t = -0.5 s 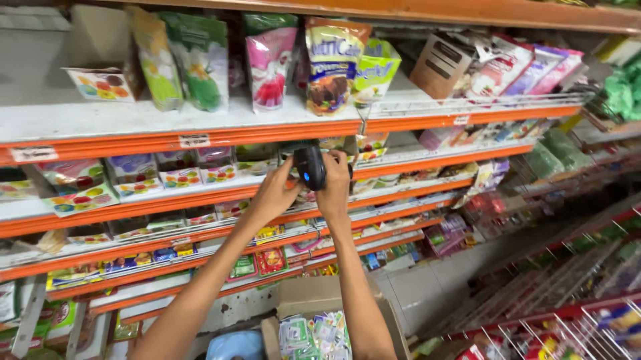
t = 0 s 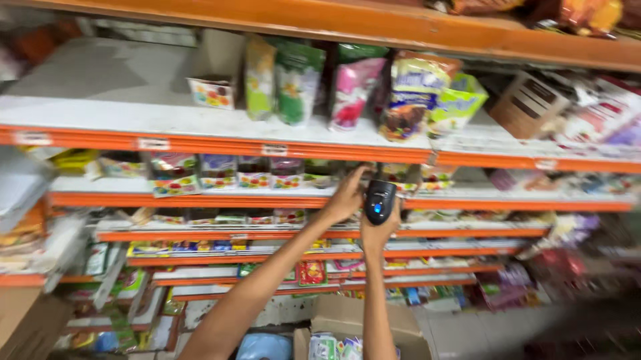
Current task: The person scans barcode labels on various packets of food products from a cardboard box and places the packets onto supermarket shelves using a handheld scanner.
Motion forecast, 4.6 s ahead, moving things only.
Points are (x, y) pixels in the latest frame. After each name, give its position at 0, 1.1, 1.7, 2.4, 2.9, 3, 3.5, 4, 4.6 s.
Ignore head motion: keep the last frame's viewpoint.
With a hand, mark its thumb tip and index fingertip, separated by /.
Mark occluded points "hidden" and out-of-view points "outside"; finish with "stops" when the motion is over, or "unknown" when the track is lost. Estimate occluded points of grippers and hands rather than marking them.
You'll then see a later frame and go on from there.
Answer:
black handheld barcode scanner: (379, 201) (363, 275) (281, 351) (275, 353) (286, 338) (303, 332) (308, 351) (290, 345) (327, 348)
blue plastic stool: (264, 348) (264, 348) (264, 348) (263, 341) outside (241, 355) hidden hidden hidden
left hand: (362, 191)/(374, 169) (348, 250)/(347, 229) (275, 338)/(276, 324) (261, 337)/(268, 319) (245, 355)/(247, 350) (247, 348)/(250, 344) (267, 321)/(271, 315) (293, 326)/(302, 326) (321, 325)/(330, 322)
right hand: (366, 202)/(380, 198) (347, 272)/(348, 273) (269, 354)/outside outside/(276, 351) (281, 343)/(297, 329) (295, 336)/(310, 326) outside/(318, 348) (295, 359)/(301, 344) outside/(327, 358)

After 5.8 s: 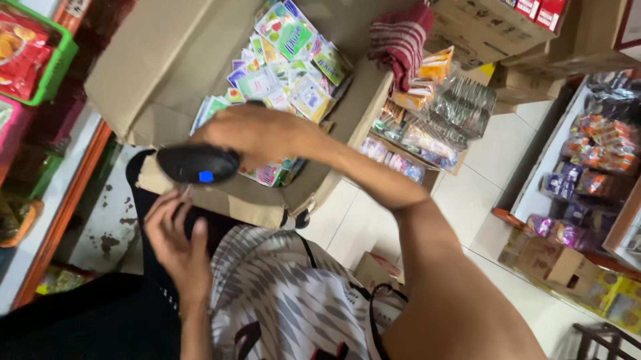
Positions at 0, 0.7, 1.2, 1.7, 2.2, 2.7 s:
black handheld barcode scanner: (198, 164) (218, 322) (201, 345) outside (67, 345) (60, 348)
green and white sachet: hidden (158, 299) (149, 302) (81, 333) (6, 343) outside
left hand: (205, 218)/(184, 203) outside outside outside outside outside
right hand: (235, 168)/(206, 158) outside/(140, 313) outside/(180, 359) outside outside outside/(69, 355)

